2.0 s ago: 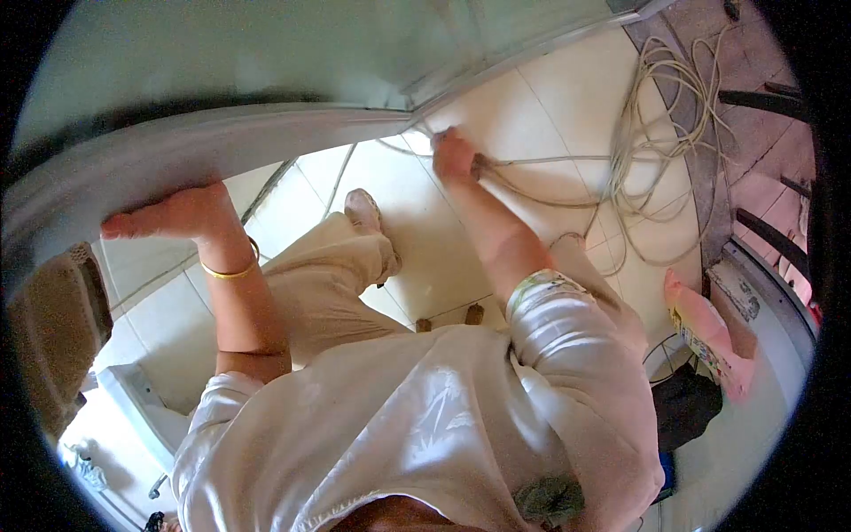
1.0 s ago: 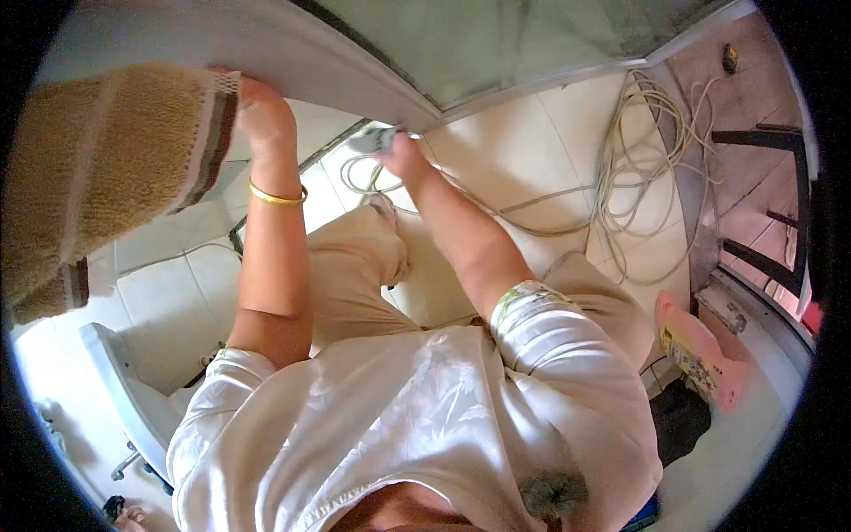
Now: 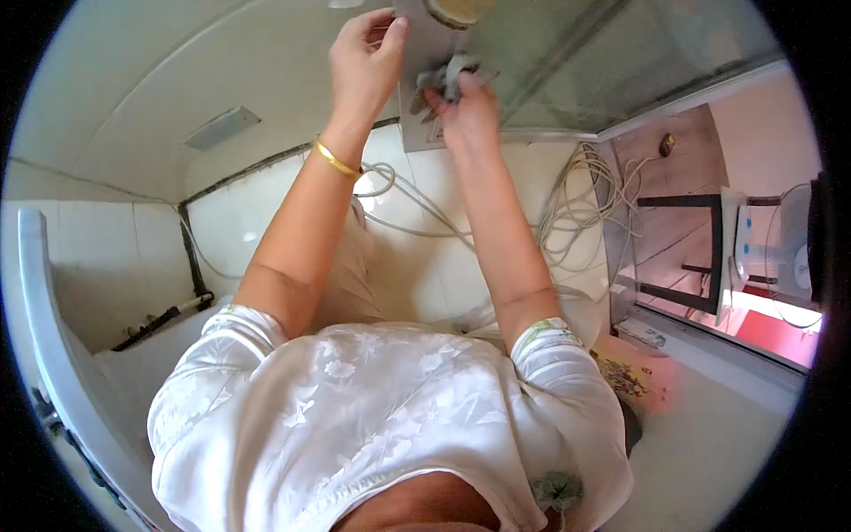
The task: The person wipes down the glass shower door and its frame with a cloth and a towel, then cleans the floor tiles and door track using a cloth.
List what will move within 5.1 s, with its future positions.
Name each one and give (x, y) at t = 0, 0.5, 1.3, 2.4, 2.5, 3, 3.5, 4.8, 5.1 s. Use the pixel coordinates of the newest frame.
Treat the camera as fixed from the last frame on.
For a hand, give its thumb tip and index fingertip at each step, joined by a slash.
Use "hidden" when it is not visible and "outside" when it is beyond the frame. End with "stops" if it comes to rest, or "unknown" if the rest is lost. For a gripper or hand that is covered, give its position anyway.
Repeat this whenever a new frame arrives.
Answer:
gray cleaning cloth: (445, 82) (438, 107) (417, 140) (536, 134) (562, 139) (558, 142) (525, 142) (629, 131) (599, 128)
frosted glass door with metal frame: (585, 60) (553, 90) (556, 55) (568, 53) (563, 52) (558, 50) (559, 49) (536, 46) (556, 49)
left hand: (402, 22)/(390, 14) (400, 35)/(392, 16) (441, 69)/(411, 28) (444, 69)/(393, 13) (443, 70)/(386, 18) (435, 67)/(373, 22) (416, 64)/(365, 21) (411, 60)/(361, 22) (399, 68)/(357, 28)
right hand: (458, 70)/(463, 60) (435, 97)/(451, 86) (402, 136)/(418, 120) (552, 127)/(550, 120) (575, 129)/(570, 120) (579, 129)/(573, 125) (548, 130)/(539, 127) (647, 130)/(641, 119) (611, 119)/(611, 116)

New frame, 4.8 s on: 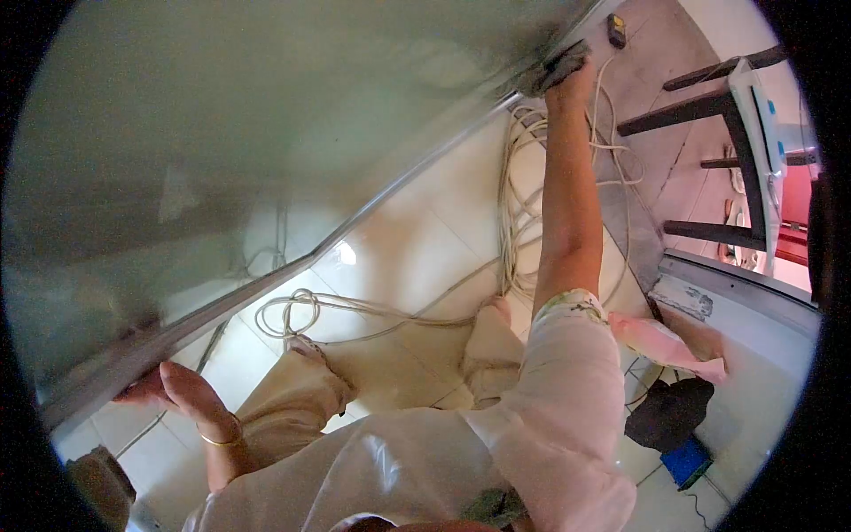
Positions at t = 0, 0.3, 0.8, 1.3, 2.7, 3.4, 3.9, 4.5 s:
gray cleaning cloth: (558, 68) (509, 99) (393, 148) (525, 62) hidden (101, 355) (65, 395) (160, 329)
frosted glass door with metal frame: (253, 146) (234, 186) (145, 287) (142, 250) (146, 282) (152, 363) (155, 332) (155, 332)
left hand: (159, 358)/(109, 383) (163, 367)/(113, 379) (158, 398)/(110, 366) (163, 384)/(119, 360) (139, 392)/(113, 351) (119, 399)/(99, 369) (153, 375)/(120, 353) (133, 402)/(119, 381)
right hand: (586, 52)/(568, 37) (519, 75)/(519, 64) (339, 182)/(373, 133) (510, 37)/(530, 30) unknown

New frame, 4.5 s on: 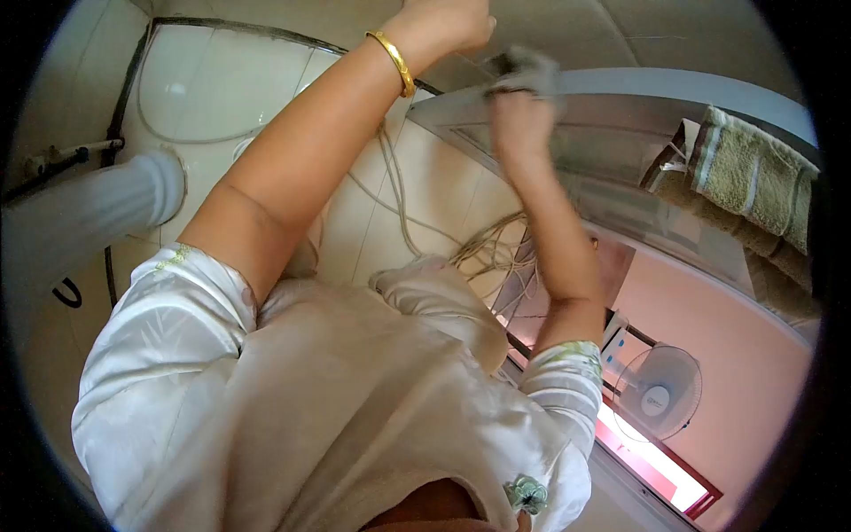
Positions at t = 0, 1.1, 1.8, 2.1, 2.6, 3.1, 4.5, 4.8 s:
gray cleaning cloth: (523, 73) (479, 132) (481, 115) (445, 86) (405, 93) (425, 83) hidden hidden
olive striped towel: (745, 193) (745, 193) (745, 193) (745, 193) (745, 193) (745, 193) hidden (807, 227)
frosted glass door with metal frame: (625, 180) (625, 180) (596, 153) (579, 147) (585, 141) (615, 149) (773, 306) (773, 306)
left hand: (485, 19)/outside (484, 122)/(489, 107) (479, 133)/(484, 123) (448, 99)/(448, 90) (413, 112)/(410, 105) (434, 98)/(428, 98) unknown
right hand: (506, 106)/(504, 102) (537, 111)/(547, 103) (641, 114)/(704, 119) (645, 112)/(713, 130) (641, 114)/(716, 141) (641, 112)/(700, 125) unknown

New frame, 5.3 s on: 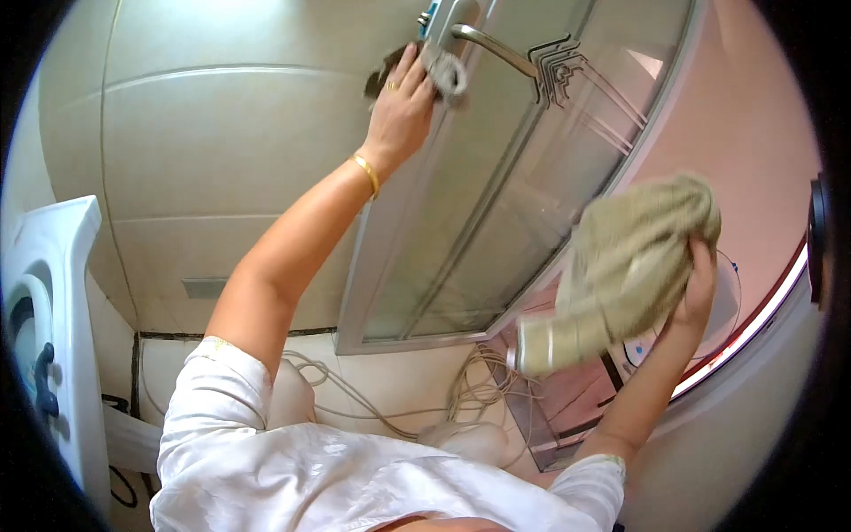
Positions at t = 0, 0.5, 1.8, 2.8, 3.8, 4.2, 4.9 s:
gray cleaning cloth: (425, 74) (438, 144) (438, 153) (472, 34) (529, 66) (431, 60) outside
frosted glass door with metal frame: (512, 180) (512, 180) (502, 184) (489, 181) (504, 173) (513, 171) (500, 165)
left hand: (429, 93)/(439, 67) (441, 161)/(465, 142) (413, 110)/(398, 111) (412, 111)/(399, 117) stops
right hand: (697, 230)/(686, 209) (458, 491)/(447, 476) (432, 167)/(434, 142) (479, 49)/(489, 21) (523, 80)/(539, 57) (439, 67)/(442, 46) outside

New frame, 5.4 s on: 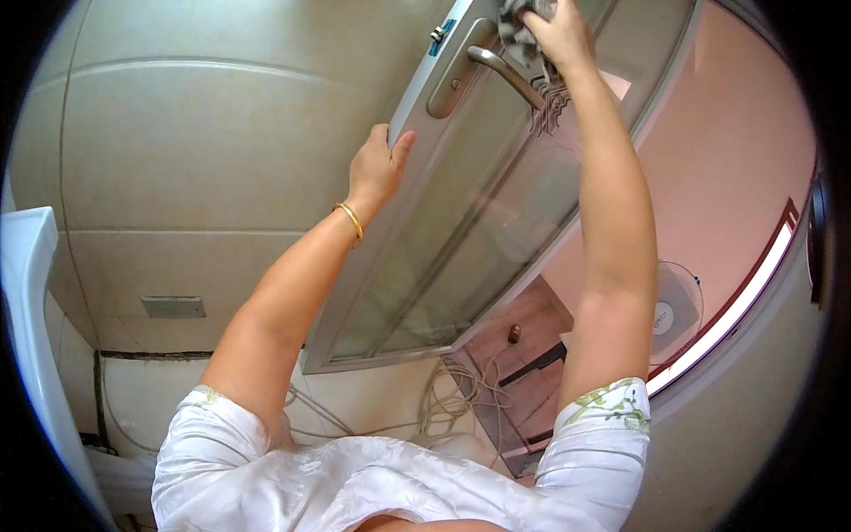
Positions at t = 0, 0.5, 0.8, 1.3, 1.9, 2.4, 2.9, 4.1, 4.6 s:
gray cleaning cloth: (524, 27) (526, 70) (524, 69) (532, 97) (559, 105) (469, 140) (409, 206) (384, 240) (385, 225)
frosted glass door with metal frame: (499, 193) (495, 199) (489, 205) (480, 203) (474, 215) (464, 229) (492, 204) (459, 204) (464, 215)
left hand: (412, 132)/(391, 135) (414, 132)/(391, 134) (413, 134)/(393, 134) (414, 132)/(392, 132) (408, 133)/(389, 130) (423, 157)/(427, 126) (427, 158)/(435, 124) (398, 143)/(386, 117) (353, 229)/(338, 202)
right hand: (528, 17)/outside (524, 59)/(522, 41) (535, 66)/(547, 47) (521, 102)/(541, 87) (574, 102)/(577, 109) (470, 159)/(470, 131) (422, 223)/(416, 202) (371, 253)/(378, 233) (380, 236)/(384, 215)

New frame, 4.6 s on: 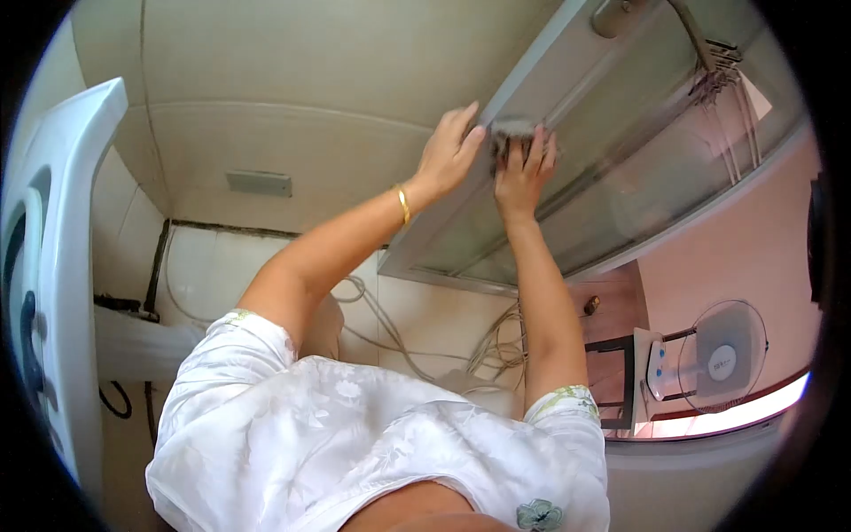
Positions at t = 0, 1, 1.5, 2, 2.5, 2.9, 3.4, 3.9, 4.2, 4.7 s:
gray cleaning cloth: (516, 140) (426, 144) (399, 201) (532, 195) (418, 259) (455, 226) (421, 276) (409, 282) (482, 281) (459, 253)
frosted glass door with metal frame: (598, 160) (544, 221) (544, 221) (544, 221) (524, 227) (504, 244) (511, 218) (522, 216) (525, 210) (516, 201)
left hand: (479, 132)/(468, 100) (416, 138)/(437, 122) (400, 200)/(404, 189) (425, 157)/(430, 158) (434, 156)/(444, 157) (447, 174)/(432, 158) (441, 173)/(427, 154) (441, 174)/(420, 153) (439, 175)/(421, 153) (418, 169)/(405, 160)
right hand: (506, 150)/(517, 128) (481, 289)/(481, 274) (466, 304)/(471, 281) (525, 213)/(550, 188) (412, 267)/(411, 255) (441, 232)/(461, 225) (449, 269)/(442, 264) (438, 272)/(428, 266) (505, 277)/(499, 274) (470, 243)/(459, 246)

